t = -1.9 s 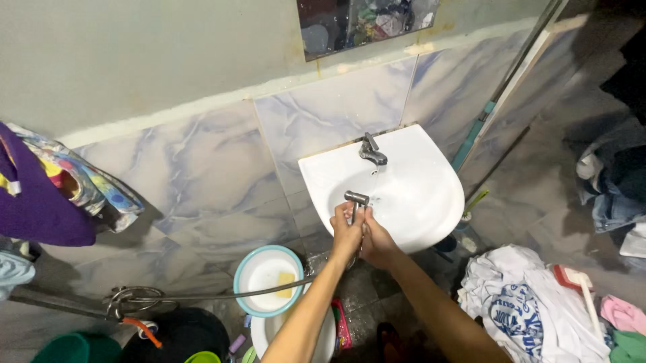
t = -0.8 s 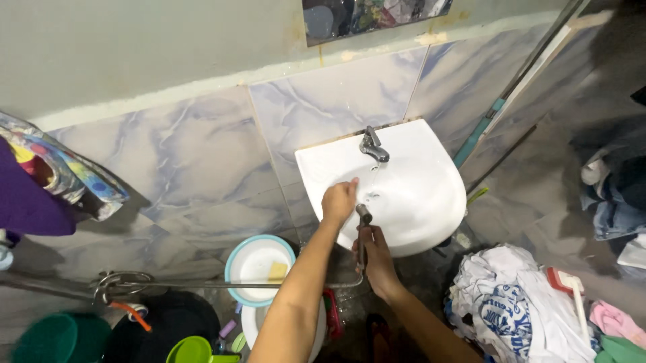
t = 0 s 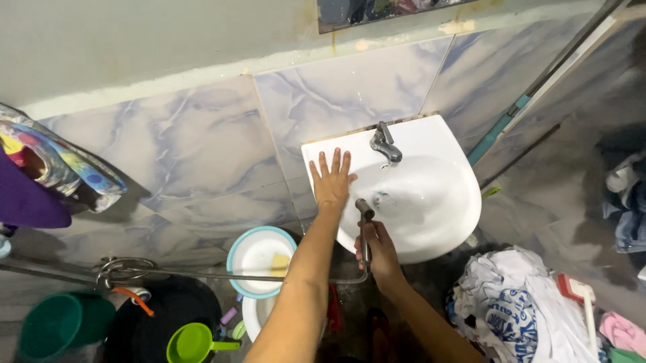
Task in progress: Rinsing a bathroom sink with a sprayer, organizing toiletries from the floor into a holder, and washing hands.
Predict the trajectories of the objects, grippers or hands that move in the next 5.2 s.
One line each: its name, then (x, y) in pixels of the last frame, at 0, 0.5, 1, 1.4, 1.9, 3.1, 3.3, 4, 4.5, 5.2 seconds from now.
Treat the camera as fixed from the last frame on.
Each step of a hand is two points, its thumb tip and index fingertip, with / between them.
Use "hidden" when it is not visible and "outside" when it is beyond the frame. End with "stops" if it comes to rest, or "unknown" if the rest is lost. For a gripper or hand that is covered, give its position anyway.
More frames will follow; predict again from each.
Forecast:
metal bidet sprayer: (365, 224) (374, 223) (374, 219) (375, 219) (374, 220) (379, 226) (372, 230) stops
left hand: (353, 176)/(347, 151) (348, 177)/(343, 161) (348, 171)/(343, 159) (351, 169)/(345, 158) (350, 199)/(352, 181) (351, 210)/(348, 192) (352, 211)/(351, 185) (354, 178)/(332, 156) (350, 180)/(332, 164) (350, 182)/(336, 162)
right hand: (368, 224)/(358, 225) (379, 221)/(366, 225) (381, 218)/(368, 221) (380, 219)/(368, 221) (379, 222)/(367, 222) (383, 226)/(371, 225) (376, 229)/(366, 228) (375, 229)/(364, 229) stops

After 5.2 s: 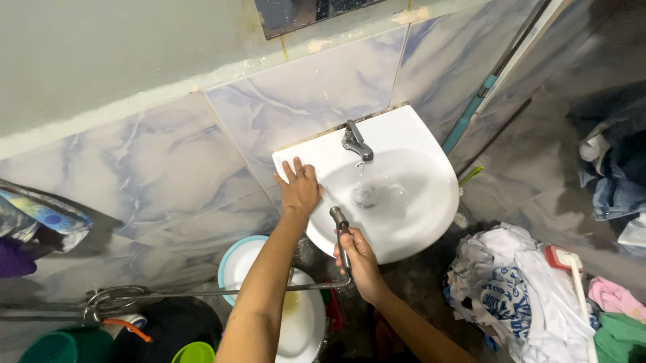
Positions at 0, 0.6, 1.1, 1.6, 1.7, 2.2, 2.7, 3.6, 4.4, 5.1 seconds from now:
left hand: (321, 187)/(305, 168) (317, 200)/(307, 164) (317, 199)/(306, 165) (313, 204)/(306, 168) (316, 200)/(305, 167) (316, 193)/(304, 167) (313, 194)/(310, 174) (312, 194)/(310, 174) (317, 208)/(316, 184) (315, 201)/(308, 172)
right hand: (344, 235)/(334, 235) (341, 237)/(332, 236) (345, 235)/(336, 235) (340, 236)/(330, 238) (340, 237)/(330, 238) (341, 236)/(332, 235) (339, 238)/(330, 239) (338, 248)/(331, 243) stops

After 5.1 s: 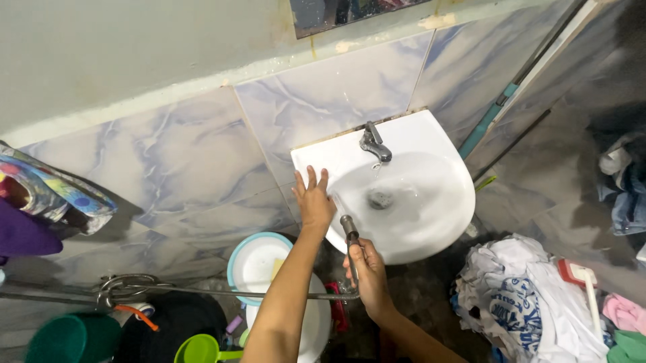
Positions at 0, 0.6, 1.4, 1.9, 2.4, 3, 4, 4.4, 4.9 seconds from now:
left hand: (329, 201)/(324, 171) (333, 192)/(324, 173) (328, 198)/(326, 172) (329, 200)/(328, 175) (328, 192)/(322, 180) (329, 190)/(333, 181) (332, 186)/(328, 165) (336, 185)/(328, 169) (329, 194)/(328, 172)

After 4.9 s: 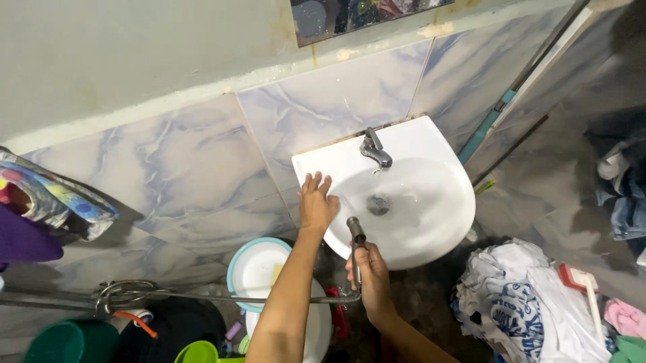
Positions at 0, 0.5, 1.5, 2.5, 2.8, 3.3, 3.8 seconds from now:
metal bidet sprayer: (357, 244) (352, 244) (357, 253) (353, 254) (345, 274) (376, 315) (395, 329)
left hand: (331, 199)/(329, 177) (328, 202)/(329, 180) (337, 170)/(309, 154) (352, 184)/(354, 156) (334, 195)/(328, 169) (380, 258)/(362, 263) (397, 243)/(376, 232)
right hand: (359, 249)/(348, 247) (355, 249)/(344, 247) (358, 256)/(351, 258) (357, 258)/(346, 255) (349, 282)/(342, 277) (375, 324)/(369, 316) (394, 342)/(382, 325)

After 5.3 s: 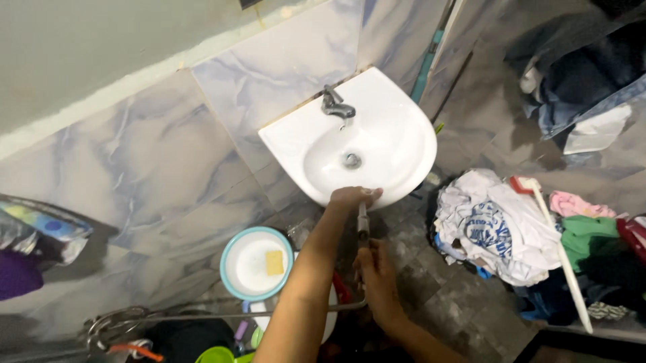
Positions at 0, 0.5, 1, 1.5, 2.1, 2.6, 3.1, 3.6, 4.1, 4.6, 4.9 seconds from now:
metal bidet sprayer: (363, 245) (351, 254) (354, 247) (363, 240) (358, 242) (367, 232) (366, 183) (367, 176) (361, 185) (357, 186) (354, 179)
left hand: (381, 192)/(371, 196) (377, 187)/(373, 192) (384, 185)/(375, 193) (370, 196)/(362, 198) (357, 198)/(354, 199) (346, 164)/(356, 176) (372, 181)/(374, 191) (373, 176)/(368, 199) (360, 188)/(362, 212) (354, 191)/(362, 206) (349, 182)/(358, 200)
right hand: (364, 249)/(360, 245) (351, 260)/(349, 255) (354, 255)/(351, 249) (361, 248)/(357, 246) (357, 249)/(350, 246) (368, 238)/(360, 238) (364, 184)/(357, 187) (364, 152)/(353, 151) (341, 157)/(344, 161) (388, 155)/(381, 137) (357, 200)/(346, 188)

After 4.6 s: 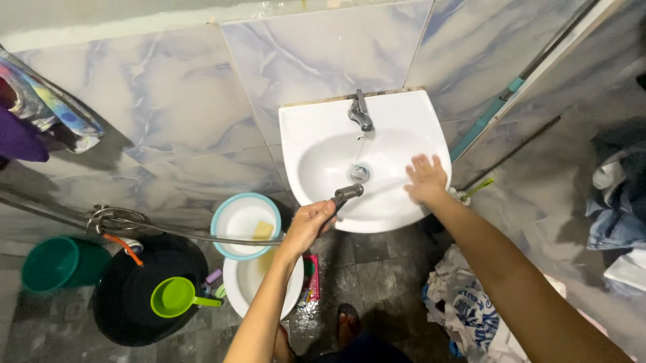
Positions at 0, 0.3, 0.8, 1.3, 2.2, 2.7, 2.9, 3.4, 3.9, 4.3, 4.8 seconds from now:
metal bidet sprayer: (338, 200) (339, 192) (338, 190) (337, 192) (343, 200) (351, 226) (355, 241) (351, 280) (351, 268) (342, 252) (335, 244)
left hand: (331, 203)/(336, 221) (331, 193)/(335, 213) (333, 192)/(333, 213) (334, 193)/(332, 213) (339, 201)/(336, 221) (356, 235)/(348, 231) (361, 256)/(348, 247) (359, 298)/(344, 277) (357, 276)/(343, 262) (347, 262)/(337, 249) (339, 254)/(333, 240)
right hand: (404, 186)/(408, 165) (347, 214)/(347, 197) (359, 196)/(368, 177) (390, 185)/(393, 162) (406, 195)/(405, 176) (370, 176)/(367, 171) (373, 170)/(373, 181) (365, 244)/(370, 226) (376, 233)/(371, 220) (371, 229)/(369, 220) (358, 219)/(360, 224)

